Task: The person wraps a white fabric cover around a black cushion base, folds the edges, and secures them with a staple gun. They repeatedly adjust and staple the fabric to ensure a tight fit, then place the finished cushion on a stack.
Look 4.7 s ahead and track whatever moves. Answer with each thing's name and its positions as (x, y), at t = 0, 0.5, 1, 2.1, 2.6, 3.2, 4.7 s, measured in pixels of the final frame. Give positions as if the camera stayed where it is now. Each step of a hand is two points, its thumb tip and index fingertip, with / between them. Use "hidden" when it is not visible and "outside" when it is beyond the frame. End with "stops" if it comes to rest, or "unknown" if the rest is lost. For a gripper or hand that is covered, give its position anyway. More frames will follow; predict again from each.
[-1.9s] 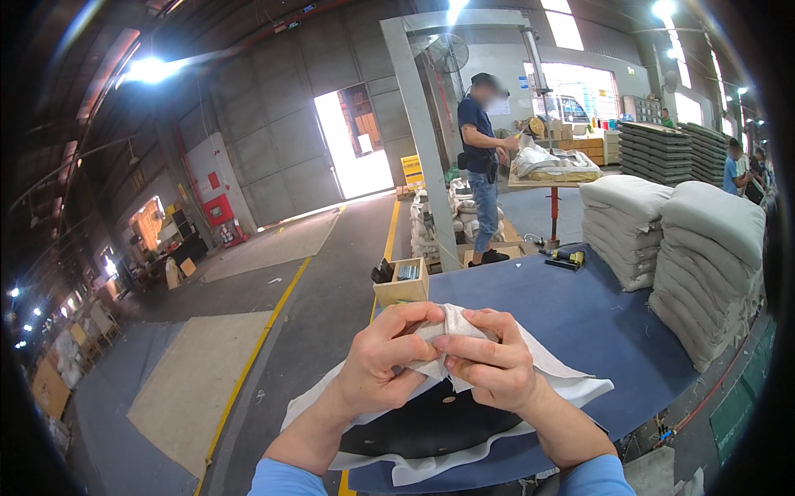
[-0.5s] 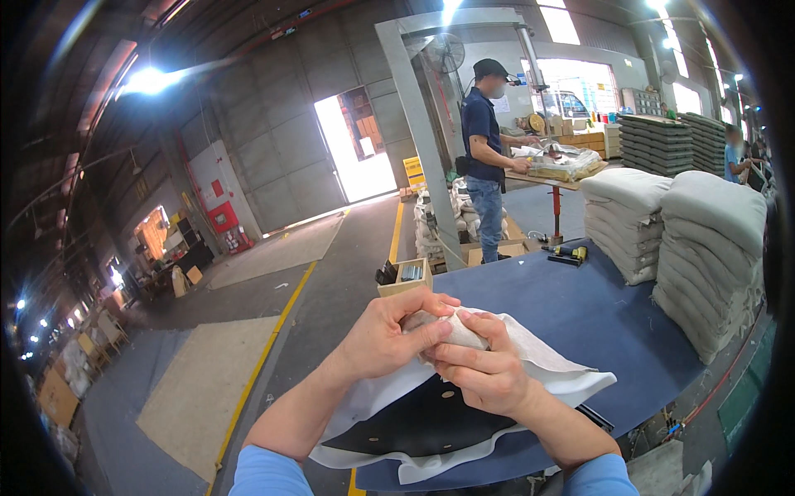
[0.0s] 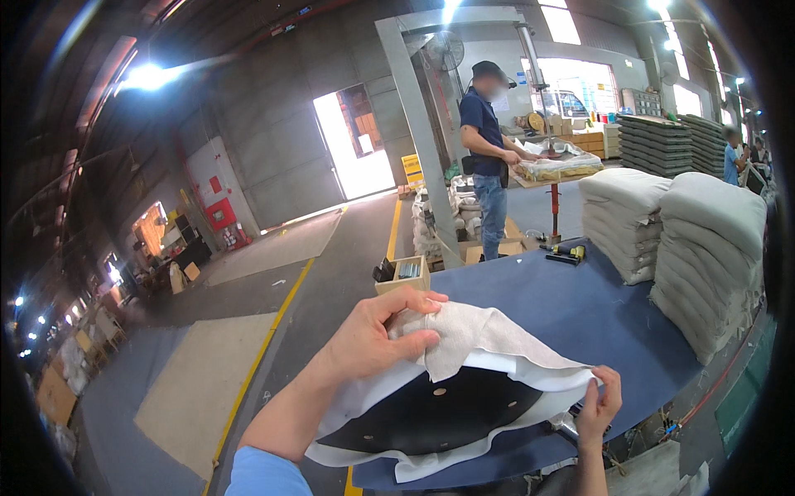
black cushion base with white fabric cover: (445, 391) (442, 390) (455, 386) (463, 401) (464, 400) (410, 404) (455, 352)
silver pneumatic staple gun: (568, 424) (585, 424) (626, 404) (570, 380) (575, 392) (597, 407) (595, 416)
left hand: (435, 341)/(437, 314) (440, 339)/(444, 307) (465, 323)/(463, 292) (496, 340)/(498, 302) (502, 335)/(498, 292) (418, 362)/(390, 306) (337, 333)/(343, 309)
right hand: (589, 382)/(590, 373) (565, 431)/(572, 412) (611, 414)/(630, 380) (510, 405)/(539, 333) (514, 402)/(543, 330) (593, 406)/(597, 376) (599, 357)/(606, 331)

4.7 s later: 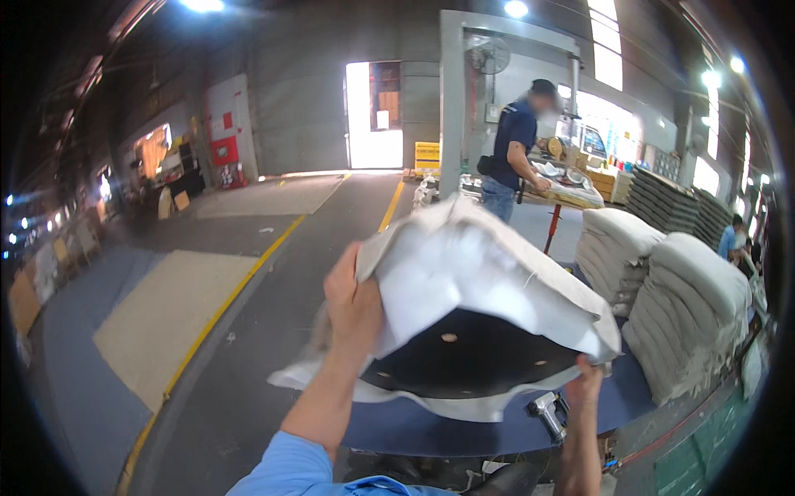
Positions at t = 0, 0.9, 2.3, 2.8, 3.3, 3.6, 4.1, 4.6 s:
black cushion base with white fabric cover: (460, 316) (461, 365) (400, 321) (398, 318) (396, 320) (400, 319) (404, 316) (406, 319)
left hand: (368, 269)/(379, 247) (419, 340)/(435, 322) (419, 230)/(418, 234) (414, 205)/(423, 220) (403, 206)/(412, 222) (415, 206)/(425, 219) (445, 242)/(436, 235) (432, 240)/(435, 238)
right hand: (576, 358)/(585, 339) (521, 353)/(531, 318) (453, 249)/(433, 242) (458, 220)/(437, 234) (433, 239)/(424, 234) (437, 249)/(432, 232) (446, 243)/(450, 230) (452, 242)/(457, 228)

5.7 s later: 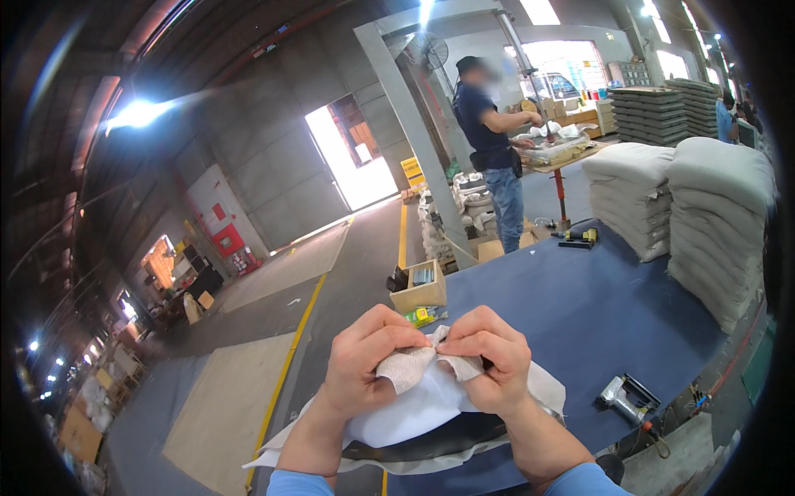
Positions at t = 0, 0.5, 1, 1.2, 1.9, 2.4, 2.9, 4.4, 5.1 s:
black cushion base with white fabric cover: (420, 407) (412, 412) (420, 397) (431, 388) (418, 387) (416, 392) (419, 393) (406, 398) (406, 396)
left hand: (426, 356)/(423, 343) (418, 362)/(414, 347) (438, 328)/(435, 320) (453, 322)/(451, 316) (420, 346)/(417, 331) (421, 339)/(413, 336) (429, 336)/(430, 327) (413, 369)/(409, 363) (418, 375)/(421, 354)
right hand: (444, 362)/(446, 353) (425, 384)/(441, 355) (454, 347)/(464, 324) (476, 329)/(478, 316) (450, 344)/(446, 328) (437, 347)/(445, 326) (437, 350)/(446, 329) (431, 366)/(436, 347) (435, 366)/(439, 356)

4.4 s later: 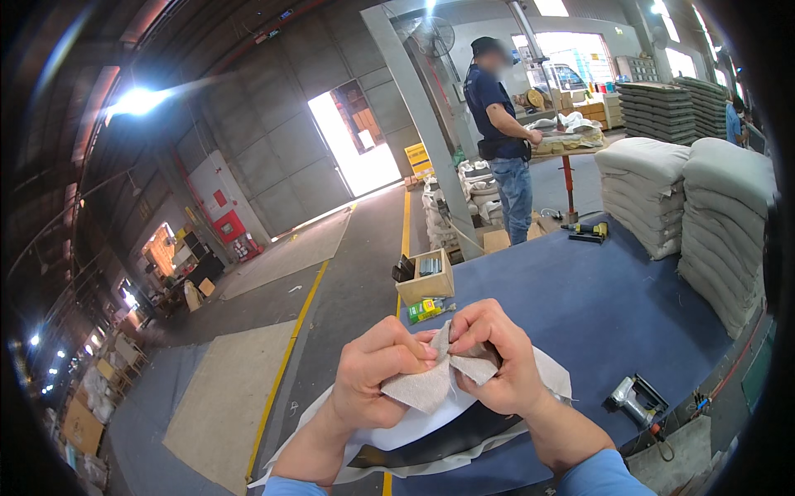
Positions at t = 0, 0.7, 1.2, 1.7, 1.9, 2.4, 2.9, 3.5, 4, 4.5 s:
left hand: (432, 376)/(429, 371) (439, 384)/(443, 361) (415, 384)/(433, 372) (420, 366)/(424, 354) (419, 362)/(423, 354) (416, 361)/(416, 364) (416, 351)/(421, 355) (409, 391)/(407, 386) (418, 399)/(415, 389) (413, 401)/(428, 381)
right hand: (451, 372)/(460, 352) (456, 373)/(463, 363) (463, 371)/(449, 362) (452, 370)/(446, 354) (453, 366)/(455, 347) (450, 374)/(452, 350) (455, 368)/(455, 349) (437, 388)/(429, 367) (440, 391)/(436, 362) (450, 383)/(444, 368)

